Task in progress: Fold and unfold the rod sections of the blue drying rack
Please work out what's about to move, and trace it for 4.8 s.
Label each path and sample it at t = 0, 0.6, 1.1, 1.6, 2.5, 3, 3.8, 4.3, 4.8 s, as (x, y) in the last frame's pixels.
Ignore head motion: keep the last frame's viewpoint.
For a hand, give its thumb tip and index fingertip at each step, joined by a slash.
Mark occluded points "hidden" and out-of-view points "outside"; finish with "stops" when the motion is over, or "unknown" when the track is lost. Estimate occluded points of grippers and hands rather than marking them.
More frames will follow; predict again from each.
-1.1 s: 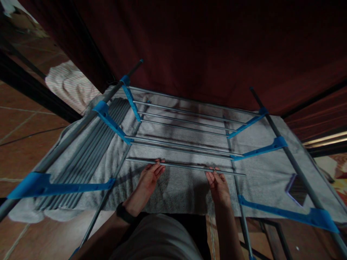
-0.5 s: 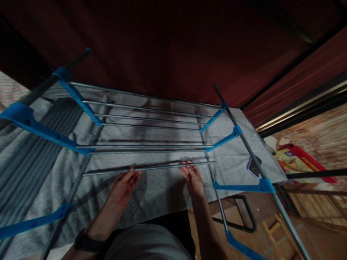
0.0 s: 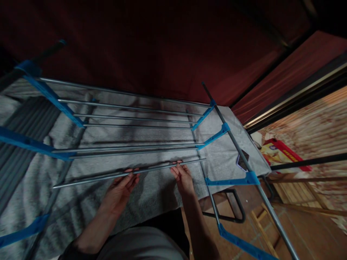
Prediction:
gray metal rod: (152, 169) (131, 164) (96, 141) (155, 157) (146, 174) (152, 171) (152, 170) (153, 169) (150, 168)
left hand: (133, 175)/(130, 172) (145, 166)/(146, 161) (114, 147)/(111, 123) (153, 166)/(155, 156) (145, 177)/(151, 175) (128, 175)/(135, 175) (122, 178)/(124, 178) (121, 177)/(125, 176) (121, 175)/(126, 171)
right hand: (178, 165)/(179, 163) (176, 164)/(177, 164) (153, 176)/(147, 181) (165, 172)/(164, 171) (182, 165)/(183, 163) (189, 162)/(190, 165) (191, 161)/(193, 166) (189, 162)/(190, 165) (175, 163)/(175, 162)

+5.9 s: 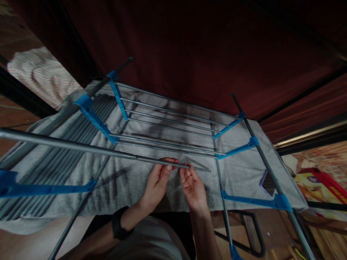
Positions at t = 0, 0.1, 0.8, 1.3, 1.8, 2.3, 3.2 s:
gray metal rod: (142, 158) (136, 150) (196, 126) (179, 171) (170, 169) (170, 163) (165, 162)
left hand: (171, 166)/(174, 163) (167, 161)/(171, 158) (176, 145)/(180, 139) (177, 173)/(181, 170) (170, 170)/(176, 167) (148, 163)/(151, 163) (139, 162)/(139, 157)
right hand: (190, 167)/(190, 166) (188, 167)/(185, 167) (193, 171)/(192, 169) (201, 169)/(203, 167) (210, 165)/(212, 164) (212, 163)/(211, 169) (209, 168)/(210, 169)

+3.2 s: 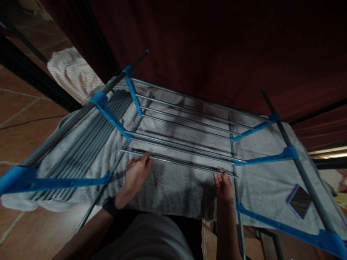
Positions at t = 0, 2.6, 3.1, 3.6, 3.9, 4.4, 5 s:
gray metal rod: (176, 162) (186, 161) (191, 164) (183, 163) (179, 163) stops
right hand: (224, 173)/(224, 175) (238, 171)/(237, 173) (241, 172)/(237, 177) (232, 172)/(232, 174) (226, 175)/(226, 174) (221, 177)/(223, 175) (221, 175)/(221, 177)

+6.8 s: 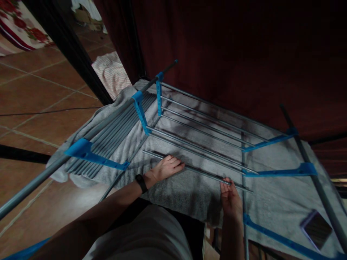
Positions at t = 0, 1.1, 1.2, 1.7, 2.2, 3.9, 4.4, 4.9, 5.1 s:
gray metal rod: (188, 168) (196, 167) (196, 166) (197, 166) (197, 167) (193, 167) (193, 166) stops
left hand: (175, 166)/(183, 165) (171, 162)/(174, 162) (171, 162)/(175, 162) (173, 163)/(178, 158) (170, 163)/(177, 160) (172, 162)/(174, 160) stops

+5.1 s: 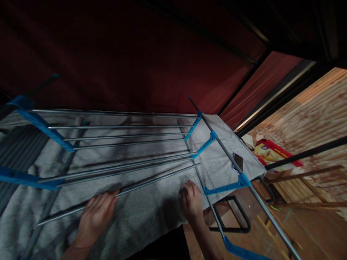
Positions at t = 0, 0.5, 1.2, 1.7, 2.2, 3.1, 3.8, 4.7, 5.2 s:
gray metal rod: (146, 183) (151, 184) (152, 185) (151, 182) (151, 182) (137, 189) (137, 191) (149, 188) (153, 181)
left hand: (117, 200)/(119, 193) (117, 201)/(120, 193) (118, 204)/(121, 197) (116, 202)/(119, 197) (115, 203)/(117, 197) (103, 198)/(110, 193) (109, 203)/(110, 196) (113, 204)/(109, 202) (108, 201)/(110, 193)
right hand: (183, 193)/(181, 188) (192, 175)/(190, 179) (197, 169)/(197, 166) (198, 161)/(197, 163) (199, 158)/(199, 162) (196, 173)/(195, 175) (193, 171)/(193, 172) (201, 166)/(201, 168) (203, 162)/(202, 166)

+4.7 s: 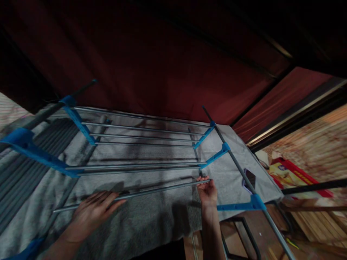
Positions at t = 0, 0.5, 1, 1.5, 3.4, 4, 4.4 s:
gray metal rod: (155, 191) (160, 185) (155, 185) (157, 182) (167, 181) (160, 183) (149, 183)
left hand: (121, 201)/(118, 197) (117, 196)/(120, 189) (113, 194)/(116, 190) (104, 187)/(111, 182) unknown
right hand: (210, 177)/(209, 179) (211, 174)/(211, 178) (208, 178)/(207, 178) (197, 179)/(197, 179) (210, 179)/(213, 177) (209, 180)/(211, 179) (200, 184)/(205, 183)

